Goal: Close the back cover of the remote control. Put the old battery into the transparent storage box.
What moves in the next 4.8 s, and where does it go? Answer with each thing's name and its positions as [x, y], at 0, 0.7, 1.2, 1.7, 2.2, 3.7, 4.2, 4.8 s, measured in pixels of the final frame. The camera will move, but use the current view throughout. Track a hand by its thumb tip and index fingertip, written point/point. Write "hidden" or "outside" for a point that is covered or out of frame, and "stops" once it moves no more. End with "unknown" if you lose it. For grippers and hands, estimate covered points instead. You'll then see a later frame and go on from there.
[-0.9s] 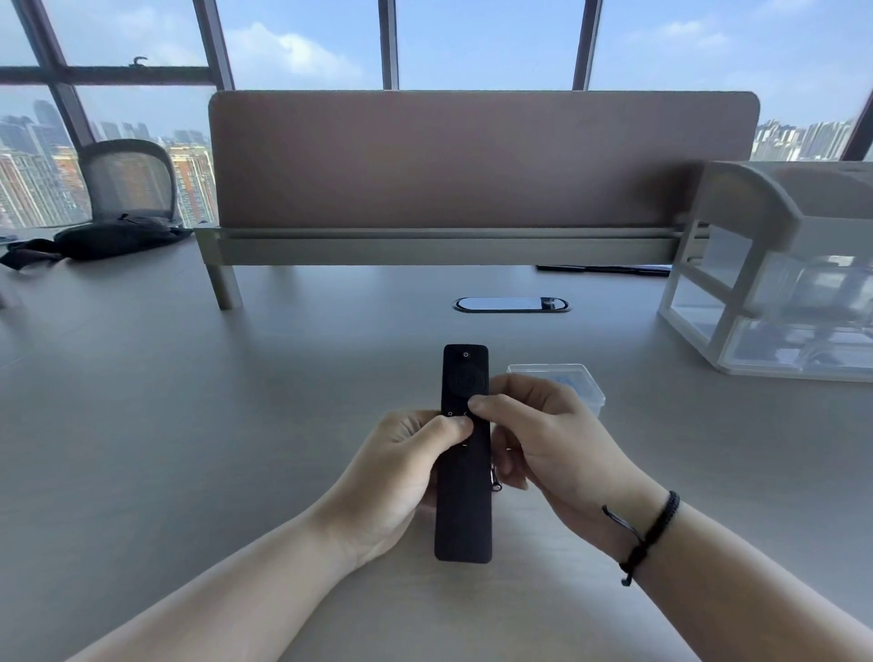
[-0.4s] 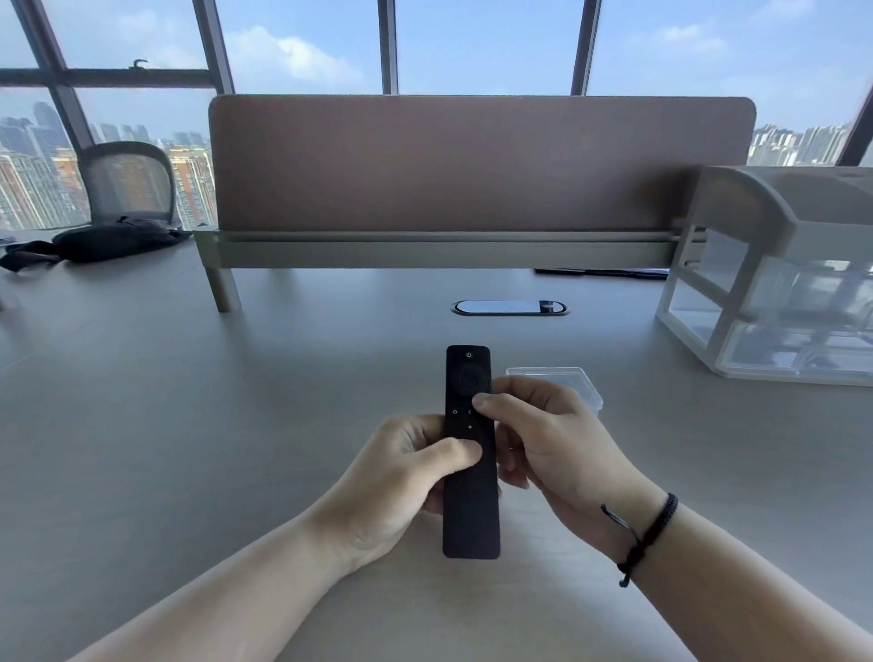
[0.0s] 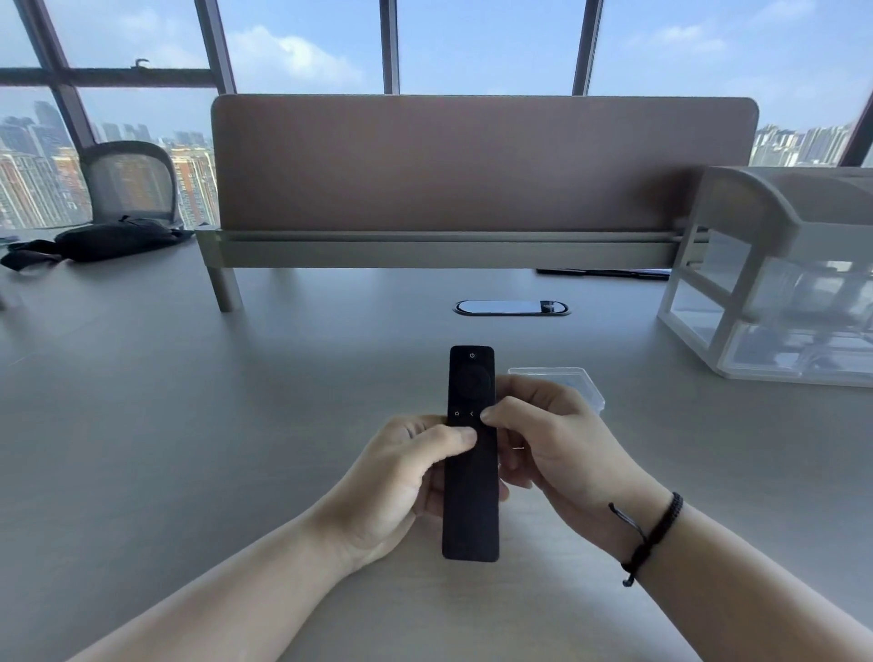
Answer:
black remote control: [471, 455] [466, 462] [464, 470] [464, 479] [455, 482] [399, 460] stops
small transparent storage box: [559, 388] [559, 388] [559, 388] [559, 388] [559, 388] [527, 394] [509, 396] [499, 395]
left hand: [468, 427]/[504, 450] [455, 418]/[504, 454] [470, 421]/[499, 469] [458, 405]/[502, 457] [451, 409]/[491, 462] [450, 407]/[452, 381] [492, 424]/[499, 373] [485, 432]/[477, 359]
right hand: [483, 420]/[459, 421] [477, 426]/[453, 431] [471, 423]/[451, 438] [477, 410]/[479, 449] [465, 412]/[466, 455] [514, 421]/[517, 375] [497, 423]/[495, 377] [503, 379]/[512, 359]

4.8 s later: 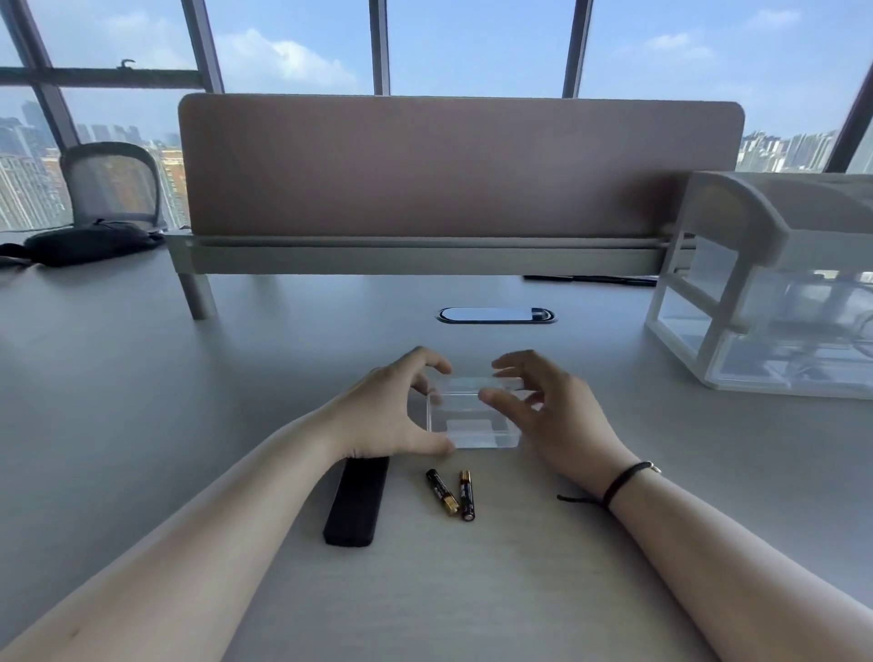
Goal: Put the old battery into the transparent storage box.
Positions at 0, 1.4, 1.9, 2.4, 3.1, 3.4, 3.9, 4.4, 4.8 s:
small transparent storage box: [473, 414] [461, 394] [480, 405] [475, 401] [473, 395] [475, 401] [473, 393] [479, 401] [474, 406]
black and gold battery: [467, 496] [463, 490] [478, 407] [460, 415] [451, 407] [451, 407] [451, 407] [451, 407] hidden
black and gold battery: [442, 491] [442, 491] [442, 491] [442, 491] [470, 420] [481, 392] [461, 407] [465, 413] hidden
left hand: [460, 451]/[453, 373] [449, 439]/[448, 346] [467, 454]/[467, 352] [464, 451]/[463, 349] [454, 445]/[458, 344] [461, 444]/[461, 343] [462, 441]/[453, 335] [459, 442]/[457, 358] [454, 437]/[451, 389]
right hand: [479, 395]/[490, 373] [461, 532]/[463, 480] [463, 410]/[473, 379] [481, 390]/[461, 394] [457, 484]/[449, 491] [488, 373]/[480, 372] [476, 397]/[459, 393] [480, 360]/[481, 338] [470, 423]/[469, 403]

